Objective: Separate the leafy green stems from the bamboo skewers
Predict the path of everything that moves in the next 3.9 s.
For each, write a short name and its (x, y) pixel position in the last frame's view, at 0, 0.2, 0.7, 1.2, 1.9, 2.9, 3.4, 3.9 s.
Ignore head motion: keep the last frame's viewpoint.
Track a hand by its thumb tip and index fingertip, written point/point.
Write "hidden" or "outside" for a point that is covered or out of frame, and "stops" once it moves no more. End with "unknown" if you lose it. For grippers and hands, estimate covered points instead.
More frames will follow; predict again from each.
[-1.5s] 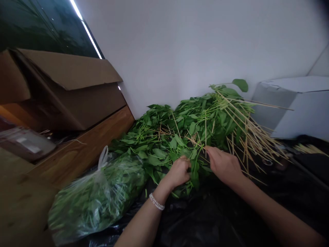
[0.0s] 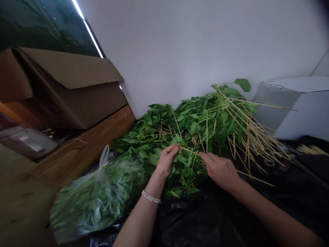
bamboo skewer threaded with greens: (197, 154) (197, 154) (197, 154) (196, 155) (196, 156) (200, 149) (212, 140) (212, 140)
leafy green stem: (179, 161) (179, 161) (180, 161) (181, 163) (183, 163) (189, 155) hidden hidden
broad-leaved green sprig: hidden hidden hidden hidden hidden hidden (182, 161) (173, 151)
left hand: (181, 147)/(180, 145) (180, 148)/(180, 146) (180, 148)/(180, 147) (182, 149)/(180, 148) (183, 149)/(182, 149) (183, 148)/(185, 147) (185, 161)/(189, 155) (160, 140)/(177, 139)
right hand: (208, 160)/(199, 154) (207, 160)/(199, 154) (208, 160)/(199, 154) (207, 161)/(199, 155) (205, 162)/(197, 157) (211, 156)/(203, 150) (219, 147)/(215, 141) (219, 147)/(214, 141)

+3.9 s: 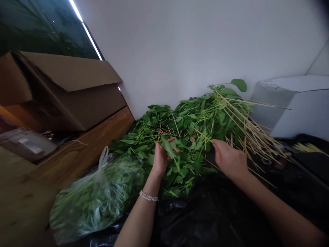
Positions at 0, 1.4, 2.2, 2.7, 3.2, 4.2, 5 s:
bamboo skewer threaded with greens: (210, 140) (204, 143) (200, 147) (193, 155) stops
leafy green stem: hidden (178, 157) (170, 146) (174, 153) (174, 153) (176, 147) (176, 155)
left hand: (158, 140)/(175, 139) (182, 158)/(183, 155) (167, 143)/(165, 137) (174, 146)/(173, 142) (176, 146)/(177, 144) (179, 149)/(178, 145) (177, 149)/(176, 148)
right hand: (216, 147)/(212, 140) (211, 149)/(207, 144) (208, 153)/(202, 149) (204, 161)/(196, 155) (204, 161)/(196, 155) (204, 161)/(197, 155) (203, 162)/(195, 157)

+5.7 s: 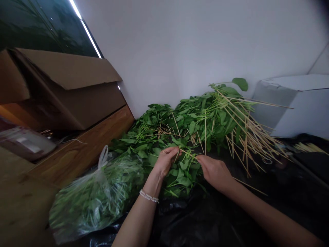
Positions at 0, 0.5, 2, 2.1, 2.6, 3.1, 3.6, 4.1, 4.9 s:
bamboo skewer threaded with greens: (194, 156) (194, 156) (199, 150) stops
leafy green stem: hidden hidden hidden hidden hidden (172, 146) (165, 138) (170, 144) (174, 150)
left hand: (180, 149)/(180, 149) (181, 150)/(181, 149) (182, 158)/(181, 153) (182, 159)/(182, 153) (179, 156)/(180, 154) (182, 159)/(181, 153) (169, 145)/(169, 141) (169, 142)/(166, 145) (173, 146)/(171, 140)
right hand: (201, 161)/(195, 160) (201, 161)/(196, 161) (207, 156)/(202, 152) stops

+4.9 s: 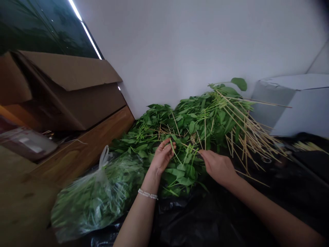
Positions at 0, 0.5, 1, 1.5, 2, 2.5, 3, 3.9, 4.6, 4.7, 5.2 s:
bamboo skewer threaded with greens: (196, 151) (194, 154) (195, 153) (191, 159) (193, 158) stops
leafy green stem: (174, 150) (176, 160) (176, 161) (175, 159) (179, 161) (176, 154) (178, 157) (178, 156) stops
left hand: (173, 146)/(171, 140) (176, 146)/(179, 144) (181, 156)/(179, 145) (176, 147)/(174, 141) (179, 154)/(177, 143) (177, 148)/(177, 146) (179, 150)/(179, 148) (179, 149)/(178, 149) (180, 151)/(180, 150) stops
right hand: (204, 157)/(199, 153) (204, 159)/(197, 155) (203, 158)/(198, 154) (202, 165)/(193, 160) (202, 163)/(194, 158) (205, 161)/(196, 156) (204, 161)/(196, 156) (203, 161)/(196, 157) (202, 162)/(194, 159) stops

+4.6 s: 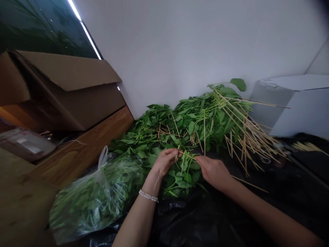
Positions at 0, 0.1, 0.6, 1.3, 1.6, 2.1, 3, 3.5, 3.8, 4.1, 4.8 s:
bamboo skewer threaded with greens: (193, 157) (193, 157) (193, 157) (197, 151) (196, 155) stops
leafy green stem: hidden hidden hidden hidden hidden (169, 161) (167, 148) (173, 151) (177, 153) (177, 153) (179, 155)
left hand: (180, 151)/(179, 151) (180, 151)/(180, 151) (181, 153)/(181, 152) (168, 143)/(171, 145) (168, 147)/(168, 145) (172, 163)/(169, 160) (156, 141)/(158, 141) (175, 147)/(174, 144) (177, 148)/(178, 146) (177, 148)/(178, 146) (179, 150)/(179, 147)
right hand: (201, 163)/(194, 159) (201, 163)/(194, 160) (201, 163)/(194, 160) (205, 158)/(199, 155) (202, 159)/(202, 162) (202, 159)/(201, 161) (201, 160)/(201, 162) (200, 160)/(197, 159) stops

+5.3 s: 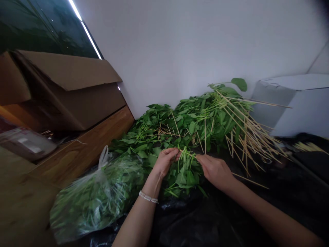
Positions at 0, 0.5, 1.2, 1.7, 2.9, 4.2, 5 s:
bamboo skewer threaded with greens: (193, 156) (194, 156) (189, 150) (190, 133) (155, 136) (161, 122) hidden
bare bamboo skewer: hidden hidden hidden hidden (229, 178) (229, 178) (220, 170)
left hand: (180, 150)/(180, 151) (181, 152)/(180, 152) (169, 146)/(165, 140) (168, 142)/(174, 142) (162, 137)/(165, 136) (178, 127)/(178, 126) (167, 215)/(172, 210)
right hand: (202, 161)/(196, 159) (204, 161)/(196, 158) (201, 159)/(196, 153) (204, 154)/(200, 156) (201, 169)/(196, 169) (204, 171)/(195, 169) (198, 169)/(198, 170)

